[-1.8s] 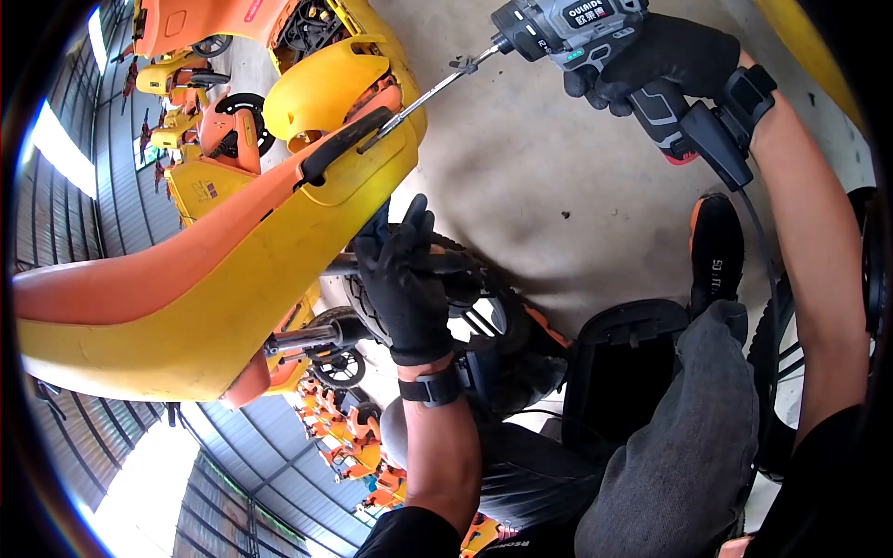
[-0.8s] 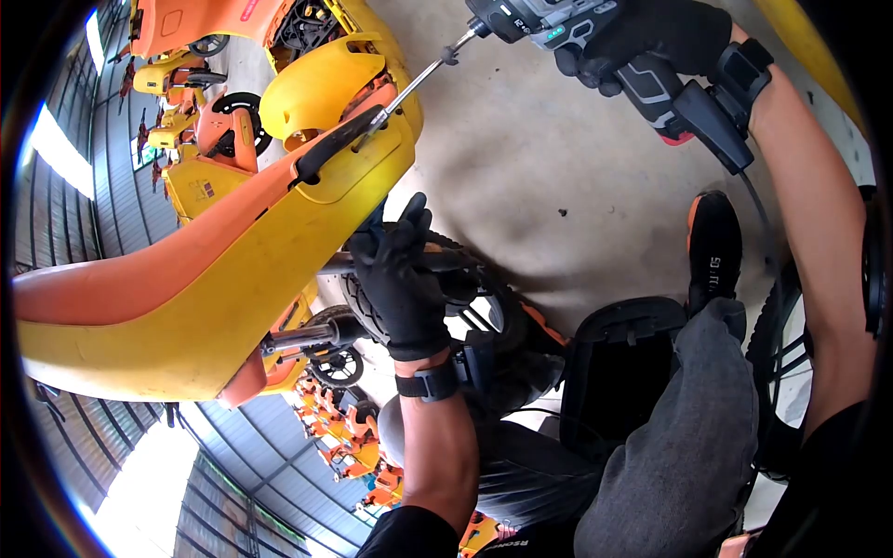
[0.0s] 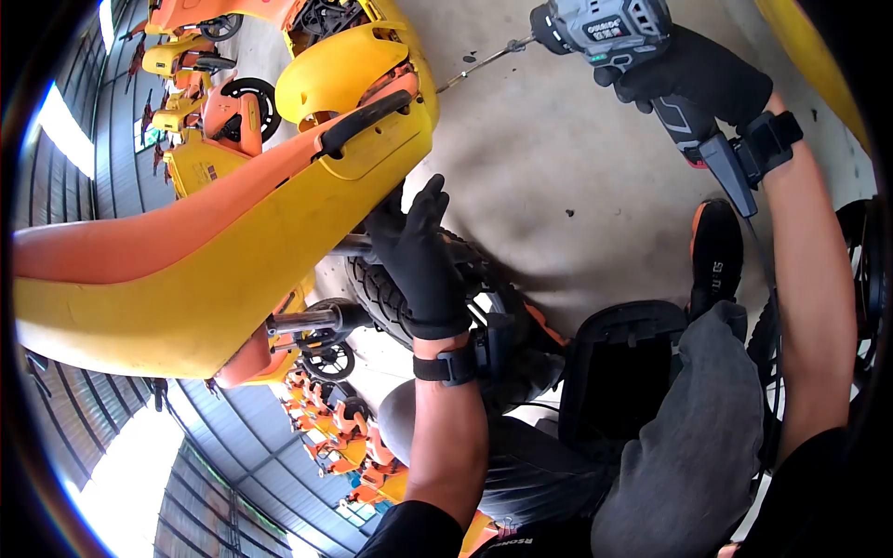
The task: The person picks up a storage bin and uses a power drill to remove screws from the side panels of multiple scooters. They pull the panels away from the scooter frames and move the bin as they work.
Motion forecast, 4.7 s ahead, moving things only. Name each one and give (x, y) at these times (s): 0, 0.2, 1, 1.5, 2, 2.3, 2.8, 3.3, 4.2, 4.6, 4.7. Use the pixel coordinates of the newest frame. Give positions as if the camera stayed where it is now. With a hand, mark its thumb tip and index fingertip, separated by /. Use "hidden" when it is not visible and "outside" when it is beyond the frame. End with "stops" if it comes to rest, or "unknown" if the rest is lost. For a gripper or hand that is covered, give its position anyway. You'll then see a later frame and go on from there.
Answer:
gray cordless power drill: (617, 39) (595, 40) (562, 48) (555, 41) (522, 60) (540, 40) (593, 20) (669, 71) (714, 40) (701, 38) (704, 39)
left hand: (433, 192)/(394, 168) (420, 191)/(388, 168) (426, 193)/(392, 169) (424, 192)/(389, 169) (424, 192)/(387, 167) (423, 191)/(388, 167) (426, 191)/(391, 169) (398, 175)/(406, 174) (596, 125)/(578, 109) (605, 113)/(612, 102) (607, 127)/(610, 122)
right hand: (625, 88)/(603, 67) (605, 91)/(584, 67) (589, 105)/(548, 48) (593, 94)/(569, 55) (560, 73)/(536, 52) (598, 72)/(583, 42) (626, 72)/(606, 40) (710, 107)/(709, 91) (754, 83)/(756, 76) (740, 64)/(744, 64) (741, 64)/(742, 60)

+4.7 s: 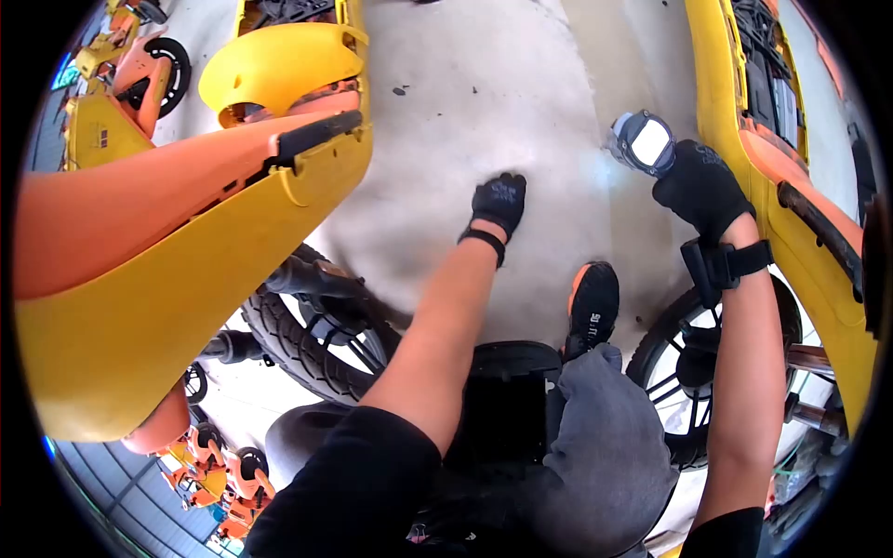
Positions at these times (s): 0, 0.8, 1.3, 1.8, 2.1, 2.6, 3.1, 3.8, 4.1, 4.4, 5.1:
gray cordless power drill: (645, 144) (612, 113) (642, 107) hidden hidden (248, 513) (328, 439) (482, 183) (483, 188) (491, 188) (509, 161)
left hand: (515, 188)/(517, 183) outside (366, 527)/(366, 520) outside outside outside/(264, 529) (352, 485)/(392, 433) (491, 247)/(517, 206) (487, 243)/(518, 198) (499, 239)/(525, 193) (468, 203)/(474, 161)
right hand: (669, 170)/(670, 166) (638, 135)/(637, 136) (646, 142)/(642, 140) unknown

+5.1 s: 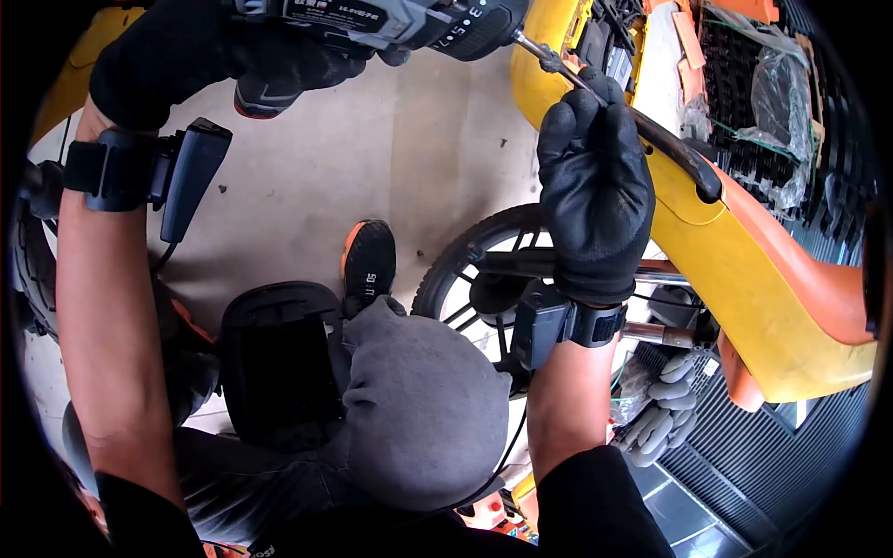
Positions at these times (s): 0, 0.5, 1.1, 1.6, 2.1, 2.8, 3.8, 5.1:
gray cordless power drill: (356, 25) (358, 31) (365, 45) (360, 21) (371, 8) outside (344, 5) (673, 480)
left hand: (288, 68)/(312, 22) (300, 76)/(324, 34) (342, 82)/(385, 38) (334, 94)/(366, 26) (316, 73)/(345, 15) (321, 49)/outside (321, 64)/(348, 23) (621, 491)/(646, 410)
right hand: (637, 125)/(615, 78) (635, 125)/(608, 78) (642, 134)/(609, 89) (630, 304)/(640, 290) (617, 269)/(620, 268) (613, 270)/(622, 263) (615, 268)/(623, 262) (626, 492)/(647, 461)

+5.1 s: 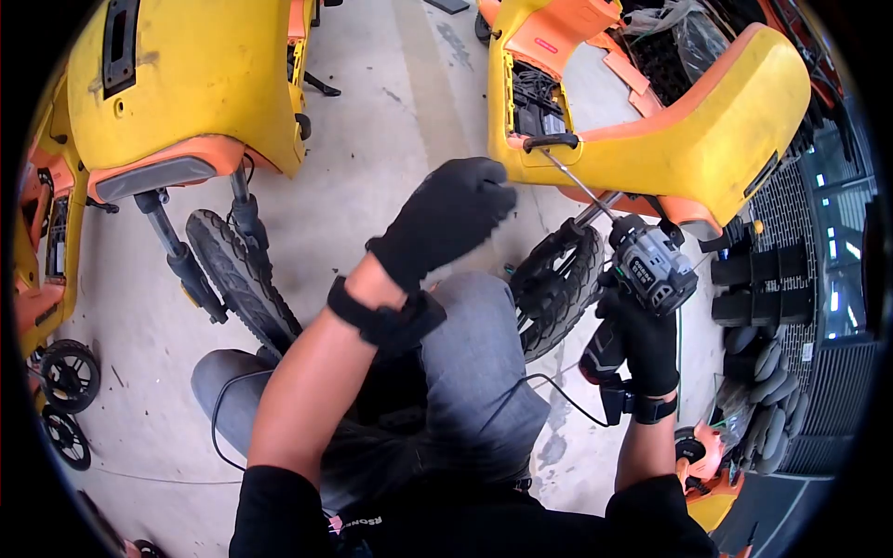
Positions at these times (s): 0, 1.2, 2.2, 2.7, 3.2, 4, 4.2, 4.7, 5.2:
gray cordless power drill: (647, 273) (584, 260) (656, 265) (624, 237) (467, 155) (389, 215) (387, 214) (393, 214) (404, 217)
dark storage bin with gray rim: hidden hidden hidden hidden outside (337, 556) (328, 543) (278, 539) (198, 542)
left hand: (515, 205)/(511, 185) (536, 156)/(543, 151) (541, 159)/(537, 164) (469, 169)/(483, 151) outside (307, 544)/(315, 550) (299, 556)/(303, 554) outside outside
right hand: (613, 293)/(614, 270) (603, 276)/(601, 230) (632, 282)/(628, 270) (597, 271)/(593, 256) (469, 195)/(472, 188) (416, 220)/(413, 214) (412, 220)/(409, 215) (417, 221)/(415, 216) (429, 227)/(426, 222)

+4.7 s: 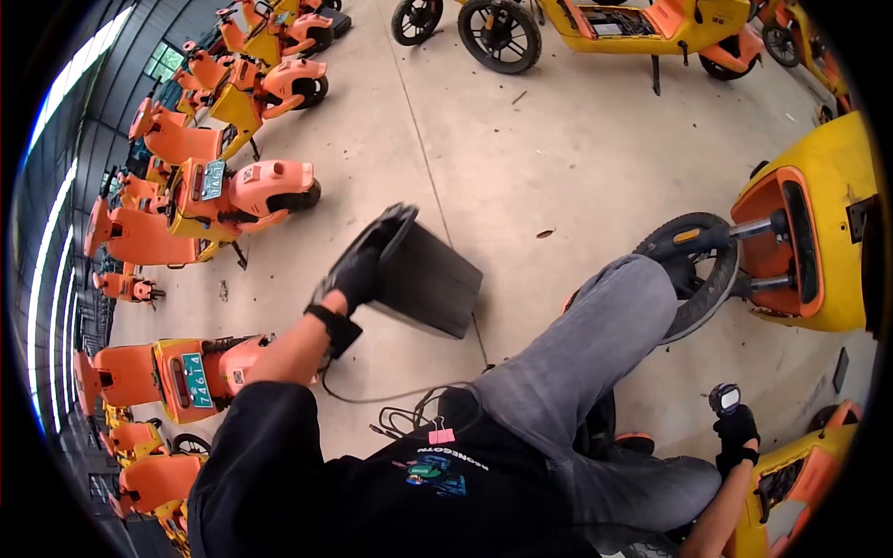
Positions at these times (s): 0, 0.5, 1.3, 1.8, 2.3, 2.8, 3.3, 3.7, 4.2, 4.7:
gray cordless power drill: (726, 402) (726, 412) (729, 426) (717, 429) (706, 414) (697, 399) (698, 418) (711, 435) (710, 233) (695, 141)
black plastic storage bin: (597, 425) (597, 425) (597, 425) (597, 425) (599, 411) (598, 419) (458, 387) (423, 327) (446, 178) (548, 97)
dark storage bin with gray rim: (412, 275) (392, 171) (356, 156) stops
left hand: (379, 267)/(381, 259) (357, 165)/(357, 153) (355, 164)/(341, 146) (484, 306)/(495, 302) (554, 368)/(559, 365) (552, 370)/(551, 365) (457, 439)/(449, 434) (377, 362)/(355, 354) (402, 178)/(401, 181) (524, 91)/(516, 96)
right hand: (720, 422)/(723, 419) (719, 433)/(722, 430) (722, 444)/(726, 440) (714, 446)/(721, 436) (708, 433)/(713, 424) (709, 410)/(711, 406) (711, 435)/(711, 429) (722, 455)/(724, 447) (715, 241)/(722, 241) (691, 144)/(692, 145)

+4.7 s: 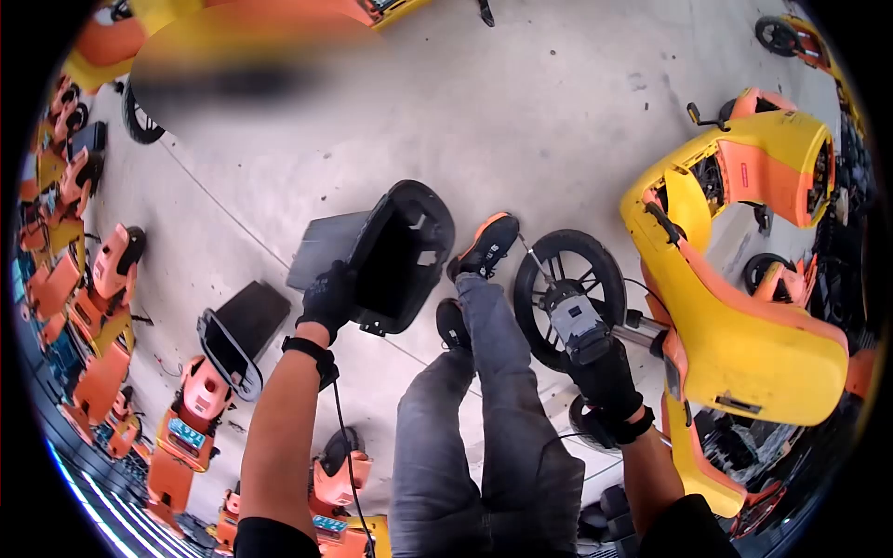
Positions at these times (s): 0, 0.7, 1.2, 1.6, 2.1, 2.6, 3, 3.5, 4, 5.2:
gray cordless power drill: (576, 321) (617, 270) (625, 272) (556, 205) (610, 217) (598, 163) (598, 154) (582, 156) (562, 160) (610, 172)
black plastic storage bin: (380, 258) (437, 176) (443, 136) (443, 136) (422, 155) (422, 195) (437, 207) (444, 221) (455, 240) (455, 240)
left hand: (352, 271)/(345, 270) (411, 176)/(408, 152) (438, 129)/(449, 130) (321, 107)/(337, 117) (404, 178)/(425, 170) (411, 224)/(421, 225) (427, 261)/(426, 260) unknown
right hand: (570, 346)/(572, 333) (599, 305)/(600, 274) (594, 271)/(584, 266) (522, 194)/(496, 184) (591, 218)/(583, 207) (588, 157)/(580, 148) (600, 131)/(604, 128) unknown

